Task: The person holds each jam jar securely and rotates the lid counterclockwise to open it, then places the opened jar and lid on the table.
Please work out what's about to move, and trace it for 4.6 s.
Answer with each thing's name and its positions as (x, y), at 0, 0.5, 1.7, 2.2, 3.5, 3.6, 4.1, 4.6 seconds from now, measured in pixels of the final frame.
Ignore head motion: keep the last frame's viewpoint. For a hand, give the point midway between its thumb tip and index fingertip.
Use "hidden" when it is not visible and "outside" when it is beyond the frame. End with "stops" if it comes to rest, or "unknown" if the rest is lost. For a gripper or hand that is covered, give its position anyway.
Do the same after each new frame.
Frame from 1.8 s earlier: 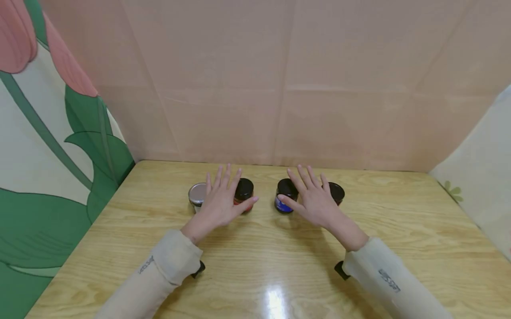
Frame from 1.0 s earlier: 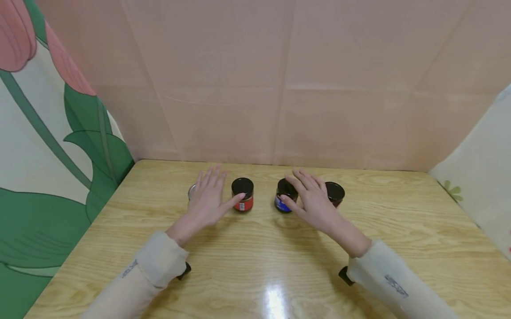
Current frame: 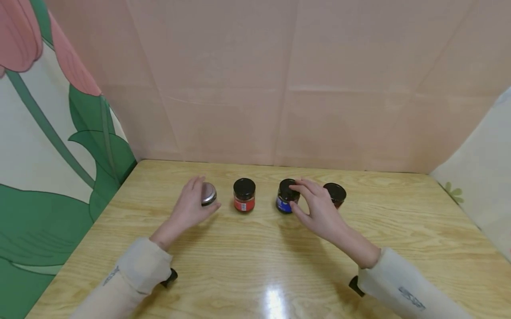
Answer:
white-label jam jar: (206, 201) (205, 201) (206, 201) (208, 201) (213, 197) (215, 197) (226, 202) (236, 206)
silver jar lid: (204, 192) (204, 193) (204, 193) (205, 193) (213, 189) (215, 189) (228, 196) (241, 201)
left hand: (221, 190) (215, 191) (213, 198) (213, 198) (221, 193) (223, 194) (236, 201) (246, 206)

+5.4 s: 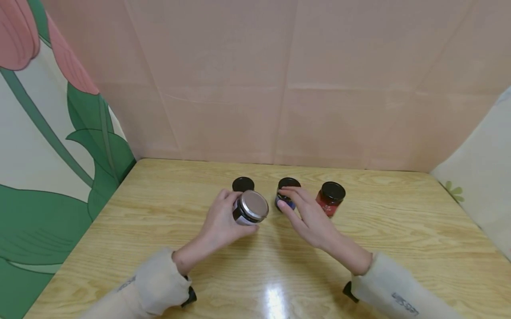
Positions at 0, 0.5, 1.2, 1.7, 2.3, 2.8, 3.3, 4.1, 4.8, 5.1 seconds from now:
white-label jam jar: (249, 210) (255, 212) (261, 213) (265, 212) (267, 214) (268, 215) (269, 218) (267, 231) (269, 228) (269, 223)
silver jar lid: (254, 206) (260, 207) (266, 206) (269, 206) (271, 207) (272, 208) (273, 212) (271, 225) (273, 222) (272, 217)
left hand: (261, 211) (267, 212) (272, 215) (276, 216) (280, 217) (281, 218) (282, 220) (280, 238) (283, 233) (282, 227)
right hand: (288, 198) (285, 200) (273, 210) (273, 207) (273, 205) (273, 207) (274, 210) (271, 226) (272, 223) (273, 218)

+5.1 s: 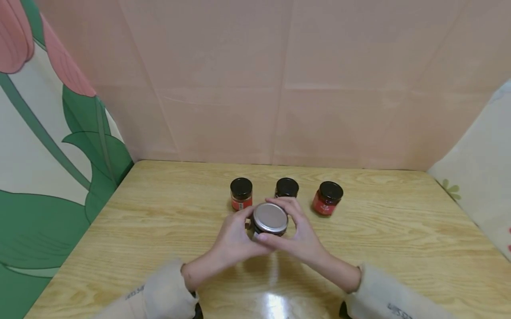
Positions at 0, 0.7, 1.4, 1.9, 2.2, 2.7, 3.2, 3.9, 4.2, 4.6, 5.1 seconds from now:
silver jar lid: (271, 217) (270, 212) (271, 214) (271, 214) (273, 216) (273, 218) (273, 218) (277, 211) (278, 210) (282, 208) (286, 210)
right hand: (272, 219) (276, 213) (275, 212) (274, 214) (275, 215) (275, 219) (275, 219) (283, 210) (286, 209) (292, 209) (295, 207)

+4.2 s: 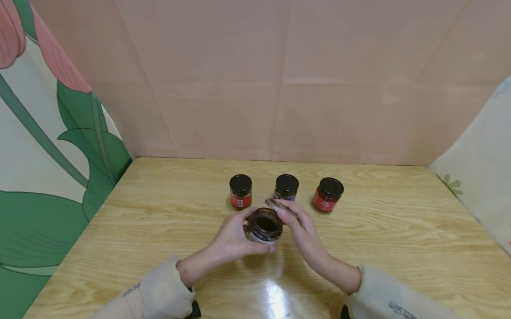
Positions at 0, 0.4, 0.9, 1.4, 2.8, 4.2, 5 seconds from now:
white-label jam jar: (264, 227) (263, 227) (261, 228) (257, 228) (250, 227) (224, 216) (214, 209)
silver jar lid: (278, 207) (282, 205) (286, 207) (288, 210) (285, 218) (263, 226) (248, 229)
left hand: (280, 231) (278, 232) (274, 230) (272, 231) (264, 230) (237, 216) (227, 208)
right hand: (285, 207) (291, 206) (295, 204) (296, 203) (299, 203) (278, 214) (259, 217)

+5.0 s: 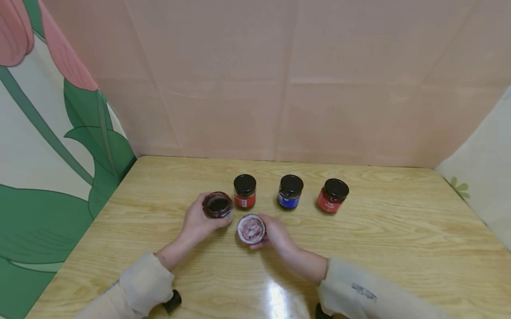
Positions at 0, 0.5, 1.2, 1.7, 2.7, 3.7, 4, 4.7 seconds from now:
white-label jam jar: (218, 208) (213, 203) (209, 198) stops
silver jar lid: (252, 229) (243, 231) (231, 229) (227, 229) (221, 227) (216, 227) stops
left hand: (231, 208) (225, 202) (221, 197) (219, 194) stops
right hand: (263, 217) (256, 220) (245, 220) (243, 221) (237, 220) (238, 221) (240, 220) (246, 217)

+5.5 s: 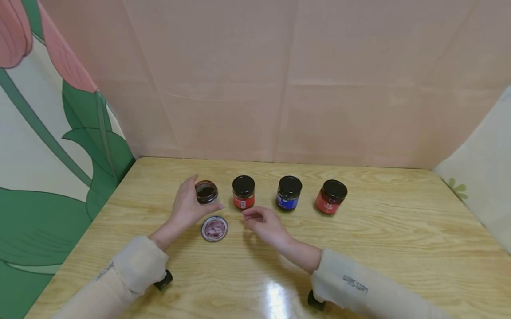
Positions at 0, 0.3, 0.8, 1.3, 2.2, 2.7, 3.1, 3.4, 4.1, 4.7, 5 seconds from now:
left hand: (218, 189) (225, 189) (235, 190) (247, 187) (255, 183) (258, 188) (256, 191) (256, 192) (258, 191) (258, 189) (261, 195)
right hand: (255, 220) (259, 215) (268, 211) (274, 206) (281, 206) (283, 207) (282, 208) (283, 208) (285, 208) (282, 207) (278, 206)

